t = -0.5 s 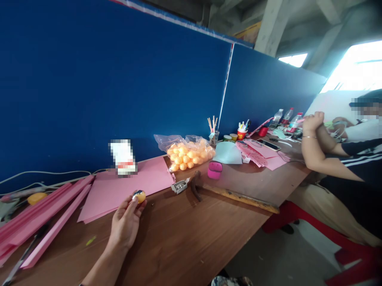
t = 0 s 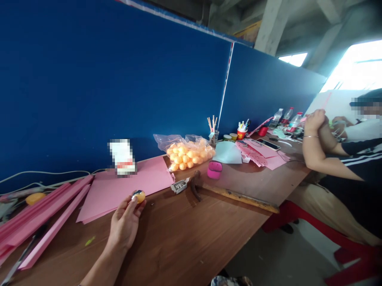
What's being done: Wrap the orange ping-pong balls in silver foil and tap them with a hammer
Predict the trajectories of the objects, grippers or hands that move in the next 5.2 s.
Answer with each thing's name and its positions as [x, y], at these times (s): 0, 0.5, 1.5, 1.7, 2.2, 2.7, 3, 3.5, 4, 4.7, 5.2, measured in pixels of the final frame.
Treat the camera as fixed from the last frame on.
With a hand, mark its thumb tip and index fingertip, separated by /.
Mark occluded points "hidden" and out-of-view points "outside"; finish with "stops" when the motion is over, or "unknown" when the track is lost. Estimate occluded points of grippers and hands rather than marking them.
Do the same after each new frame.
orange ping-pong ball with silver top: [139, 196] [138, 197] [136, 198] [139, 198] [142, 198] [142, 197] [131, 198] [126, 204] [134, 200] [138, 199] [141, 198]
left hand: [136, 197]/[138, 194] [136, 199]/[136, 195] [135, 198]/[137, 193] [136, 198]/[136, 191] [140, 199]/[138, 190] [136, 200]/[137, 190] [127, 200]/[135, 194] [119, 199]/[133, 196] [129, 198]/[135, 192] [131, 198]/[137, 196] [138, 199]/[140, 196]

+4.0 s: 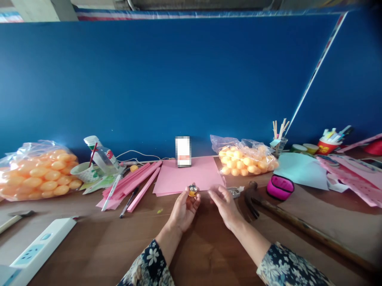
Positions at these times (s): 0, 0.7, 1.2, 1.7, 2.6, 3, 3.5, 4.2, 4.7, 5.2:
orange ping-pong ball with silver top: [193, 191] [196, 191] [200, 191] stops
left hand: [189, 188]/[194, 184] [192, 188]/[196, 188] [197, 191]/[198, 189] [199, 193]/[199, 189] [199, 192]/[199, 189] [199, 193]/[198, 184] stops
right hand: [210, 190]/[210, 191] [209, 190]/[209, 192] [207, 194]/[207, 195] [205, 196]/[206, 196] stops

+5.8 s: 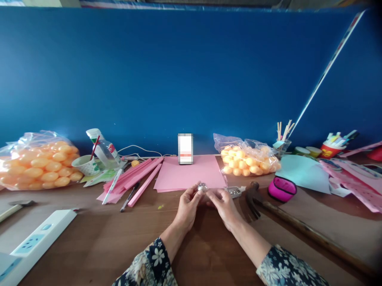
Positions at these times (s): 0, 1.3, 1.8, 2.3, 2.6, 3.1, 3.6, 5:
orange ping-pong ball with silver top: [202, 188] [204, 190] [206, 191] [207, 192] [207, 193] [203, 190] [203, 192] [209, 199]
claw hammer with long brown wooden handle: [300, 227] [300, 227] [300, 227] [300, 227] [300, 227] [300, 227] [300, 227] [261, 238]
left hand: [202, 191]/[200, 181] [202, 190]/[203, 189] [203, 191]/[205, 190] [202, 190]/[207, 188] [206, 193]/[207, 184] [201, 191]/[203, 181] [202, 192]/[204, 185] [215, 204]/[214, 195]
right hand: [208, 192]/[206, 193] [207, 194]/[209, 186] [207, 193]/[207, 184] [207, 194]/[208, 184] [207, 195]/[208, 188] [229, 205]/[226, 190] [286, 221]/[280, 212] [251, 231]/[241, 226]

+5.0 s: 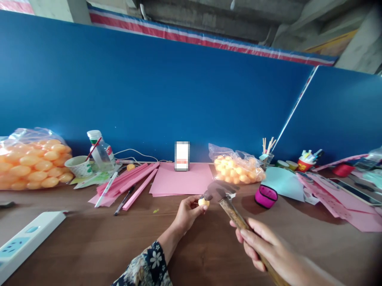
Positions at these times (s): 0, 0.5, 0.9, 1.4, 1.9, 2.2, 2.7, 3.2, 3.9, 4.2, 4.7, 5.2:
claw hammer with long brown wooden handle: [248, 234] [248, 233] [248, 232] [246, 231] [246, 233] [278, 237] [288, 246] [287, 244] [287, 237] [288, 232] [290, 227] [292, 226]
right hand: [240, 227]/[232, 225] [241, 226]/[233, 224] [242, 225]/[233, 221] [238, 225]/[230, 224] [237, 224]/[229, 223] [258, 224]/[253, 219] [274, 236]/[271, 228] [271, 232]/[268, 223] [269, 226]/[264, 217] [271, 222]/[265, 214] [277, 220]/[267, 211] [250, 216]/[242, 206]

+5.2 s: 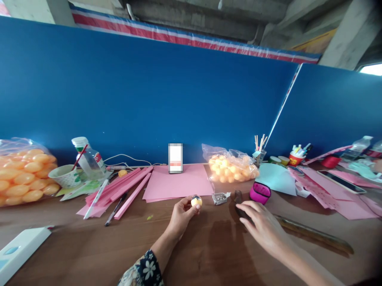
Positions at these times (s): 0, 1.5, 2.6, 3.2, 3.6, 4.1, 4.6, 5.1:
right hand: [244, 216]/[237, 206] [222, 191]/[220, 195] [224, 193]/[220, 193] [221, 192]/[221, 196] [218, 190]/[217, 191] [210, 194]/[207, 193] [201, 199]/[200, 201] [200, 200]/[200, 201]

